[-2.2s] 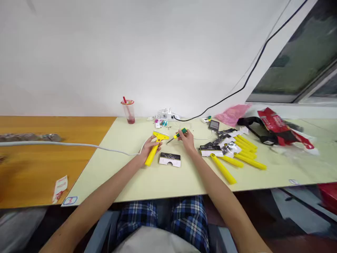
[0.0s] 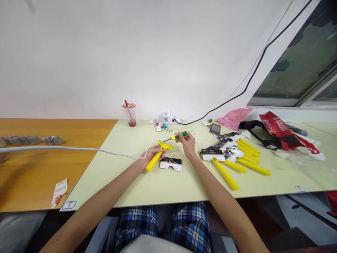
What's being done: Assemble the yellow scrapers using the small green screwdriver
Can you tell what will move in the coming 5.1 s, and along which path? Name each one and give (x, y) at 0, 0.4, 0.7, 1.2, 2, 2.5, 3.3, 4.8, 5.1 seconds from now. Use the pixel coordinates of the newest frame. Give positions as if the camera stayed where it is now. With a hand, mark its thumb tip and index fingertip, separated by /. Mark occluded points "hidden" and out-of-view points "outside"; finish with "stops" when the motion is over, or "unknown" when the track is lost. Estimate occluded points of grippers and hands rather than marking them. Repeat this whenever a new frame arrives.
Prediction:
yellow T-shaped scraper: (157, 155) (157, 156) (158, 155) (158, 156) (157, 156) (157, 157) (158, 162) (158, 164) (158, 165)
green and yellow screwdriver: (176, 136) (176, 137) (176, 137) (175, 137) (174, 142) (177, 139) (179, 141) stops
left hand: (162, 149)/(163, 142) (163, 151)/(163, 144) (163, 151)/(163, 144) (163, 145)/(161, 146) (160, 142)/(163, 147) (163, 146)/(163, 147) (167, 153)/(168, 153) (170, 156)/(168, 156) (170, 157)/(168, 157)

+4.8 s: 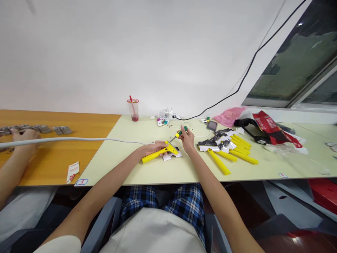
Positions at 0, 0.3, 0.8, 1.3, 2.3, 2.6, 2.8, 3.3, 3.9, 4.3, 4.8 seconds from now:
green and yellow screwdriver: (179, 134) (179, 134) (179, 134) (178, 134) (177, 135) (176, 135) (176, 135) (174, 135) (166, 127) (171, 128) (167, 127)
left hand: (170, 145)/(168, 146) (170, 146)/(169, 147) (169, 147)/(169, 147) (170, 146)/(169, 147) (169, 146)/(168, 147) (170, 146)/(168, 148) (170, 146)/(169, 148) (169, 145)/(166, 145) (167, 144)/(162, 140) stops
right hand: (181, 126)/(180, 130) (182, 126)/(180, 127) (180, 127)/(181, 122) (178, 129)/(180, 121) (175, 131)/(178, 123) (175, 132)/(177, 124) (175, 132)/(177, 124) (172, 132)/(174, 124) (163, 124)/(165, 115) (170, 126)/(174, 116) (165, 128)/(170, 117)

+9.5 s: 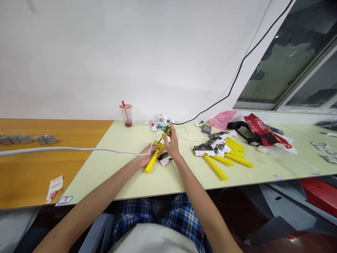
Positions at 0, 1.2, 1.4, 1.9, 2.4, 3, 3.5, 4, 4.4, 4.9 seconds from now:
green and yellow screwdriver: (165, 132) (165, 134) (165, 134) (166, 134) (164, 133) (165, 133) (165, 134) (171, 132) (178, 133) (177, 135)
right hand: (164, 132)/(169, 121) (161, 133)/(169, 121) (163, 133)/(168, 121) (162, 134)/(169, 122) (161, 134)/(167, 122) (161, 134)/(167, 122) (160, 134)/(167, 123) (169, 131)/(180, 121) (176, 131)/(185, 125) (174, 132)/(183, 128)

